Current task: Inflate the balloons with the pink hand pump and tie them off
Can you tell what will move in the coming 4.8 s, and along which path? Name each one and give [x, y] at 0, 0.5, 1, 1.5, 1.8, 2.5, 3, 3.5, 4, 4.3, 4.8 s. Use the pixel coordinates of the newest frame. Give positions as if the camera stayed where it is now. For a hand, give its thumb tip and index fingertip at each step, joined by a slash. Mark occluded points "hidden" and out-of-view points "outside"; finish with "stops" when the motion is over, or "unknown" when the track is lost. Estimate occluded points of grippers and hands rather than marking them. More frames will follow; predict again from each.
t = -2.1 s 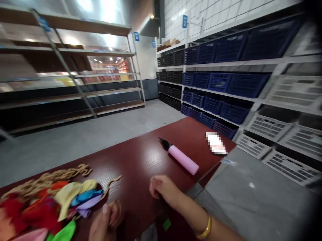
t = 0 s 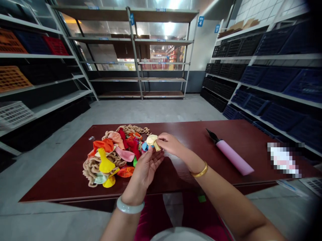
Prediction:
pink hand pump: [231, 155] [222, 145] [211, 156] [200, 164] [198, 164] [194, 167] [192, 166] [189, 165] [189, 167] [188, 166] [184, 161]
pale yellow balloon: [152, 141] [173, 144] [168, 133] [168, 130] [172, 131] [173, 126] [173, 128] [178, 122] [177, 125] [174, 126] [164, 122]
left hand: [153, 147]/[157, 147] [173, 146]/[173, 141] [172, 132]/[174, 131] [176, 128]/[178, 129] [180, 130]/[182, 132] [181, 131]/[177, 132] [180, 135]/[180, 138] [179, 124]/[183, 125] [187, 128]/[186, 130] [188, 130]/[187, 130] [174, 122]/[174, 126]
right hand: [157, 141]/[159, 146] [216, 148]/[220, 140] [222, 168]/[219, 153] [211, 178]/[207, 161] [208, 177]/[205, 159] [201, 180]/[198, 163] [200, 181]/[201, 163] [197, 179]/[201, 161] [196, 181]/[198, 162] [196, 182]/[196, 162] [193, 181]/[191, 159]

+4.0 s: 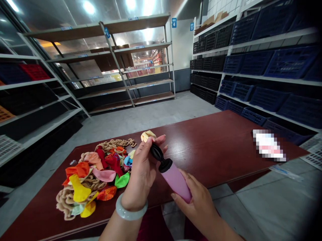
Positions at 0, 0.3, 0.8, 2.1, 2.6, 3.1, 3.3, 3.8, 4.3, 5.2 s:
pink hand pump: [173, 175] [172, 174] [162, 172] [163, 202] [161, 190] [162, 200] [164, 191] [138, 122] [151, 115] [152, 118]
pale yellow balloon: [147, 136] [144, 137] [133, 135] [92, 130] [120, 143] [92, 133] [96, 142] [66, 97] [91, 118] [91, 119]
left hand: [152, 139]/[154, 140] [154, 141]/[157, 139] [140, 135]/[143, 139] [113, 135]/[117, 139] [138, 149]/[140, 153] [115, 137]/[116, 141] [120, 144]/[122, 148] [109, 107]/[112, 111] [109, 114]/[110, 116] [118, 117]/[120, 118]
right hand: [176, 193]/[176, 170] [176, 193]/[175, 170] [171, 194]/[170, 168] [195, 227]/[185, 193] [179, 206]/[176, 179] unknown

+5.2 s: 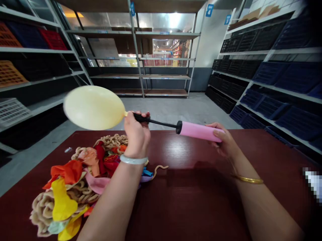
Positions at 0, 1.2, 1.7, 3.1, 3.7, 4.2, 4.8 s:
pink hand pump: [189, 129] [176, 134] [180, 131] [179, 132] [183, 131] stops
pale yellow balloon: [94, 108] [115, 105] [77, 107] [101, 107] [83, 103] [95, 106] [93, 105]
left hand: [132, 110]/[133, 113] [143, 112]/[143, 115] [119, 110]/[119, 111] [135, 112]/[134, 115] [131, 111]/[131, 113] [137, 111]/[135, 114] [139, 112]/[139, 116]
right hand: [211, 131]/[206, 128] [191, 142]/[192, 134] [203, 136]/[202, 131] [199, 138]/[198, 132] [206, 136]/[204, 130] [204, 136]/[202, 130] [203, 137]/[201, 131]

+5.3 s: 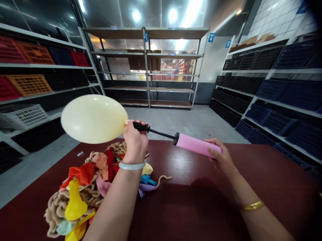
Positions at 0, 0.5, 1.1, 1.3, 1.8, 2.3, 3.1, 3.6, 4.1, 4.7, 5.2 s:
pink hand pump: [185, 142] [186, 144] [187, 142] [186, 142] [182, 147] [179, 154] [178, 157] [178, 157] [178, 158] [198, 170] [201, 175]
pale yellow balloon: [95, 119] [126, 122] [90, 122] [100, 121] [122, 123] [134, 104] [137, 105] [115, 96] [109, 94] [149, 102] [161, 107]
left hand: [134, 120]/[134, 121] [156, 126]/[156, 130] [129, 120]/[129, 121] [138, 121]/[138, 123] [156, 125]/[157, 130] [156, 124]/[159, 128] [151, 124]/[154, 126] [145, 121]/[148, 124] [136, 117]/[138, 121] [156, 124]/[157, 128] [161, 127]/[160, 131]
right hand: [208, 149]/[206, 143] [204, 149]/[203, 145] [209, 147]/[207, 143] [208, 148]/[206, 144] [193, 157]/[192, 150] [180, 168]/[179, 151] [179, 170]/[176, 155] [179, 172]/[176, 153] [181, 172]/[178, 155] [205, 186]/[200, 167] [204, 187]/[204, 166]

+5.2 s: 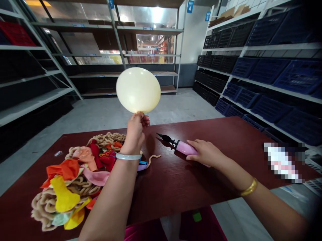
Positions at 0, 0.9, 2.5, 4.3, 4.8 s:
pink hand pump: [184, 148] [174, 167] stops
pale yellow balloon: [138, 90] [130, 102] [157, 95] [159, 101] [169, 99]
short piece of tan cord: [152, 157] [155, 132] [151, 133] [135, 129] [150, 128]
left hand: [142, 112]/[142, 116] [146, 123]/[146, 129] [158, 133]/[151, 137] [150, 126]/[146, 132] [155, 129]/[150, 133]
right hand: [187, 157]/[187, 141] [157, 127]/[156, 129] [150, 137]/[149, 135] [146, 142]/[145, 149] [154, 130]/[152, 130]

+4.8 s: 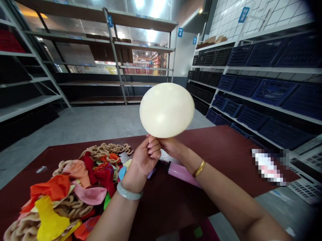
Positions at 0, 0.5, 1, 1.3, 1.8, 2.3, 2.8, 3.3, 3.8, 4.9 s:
pale yellow balloon: [167, 110] [140, 111] [142, 110] [152, 111] [156, 115] [141, 109] [151, 119] [154, 115] [150, 115] [158, 119]
short piece of tan cord: [150, 138] [154, 138] [152, 144] [150, 144] [154, 139] [156, 145] [156, 143] [154, 139] [158, 138] [158, 139]
left hand: [154, 139]/[149, 143] [154, 139]/[150, 142] [154, 137]/[152, 139] [152, 137]/[152, 138] [152, 135]/[154, 139] [157, 138]/[156, 138] [154, 138]/[152, 142] [155, 138]/[153, 142] [157, 138]/[156, 141] [157, 138]/[159, 141]
right hand: [153, 140]/[151, 140] [158, 138]/[158, 142] [157, 140]/[157, 140] [152, 141]/[151, 144] [158, 140]/[158, 143] [162, 138]/[161, 140] [161, 142]/[159, 142] [158, 140]/[159, 142] [161, 137]/[161, 137] [161, 140]/[159, 143]

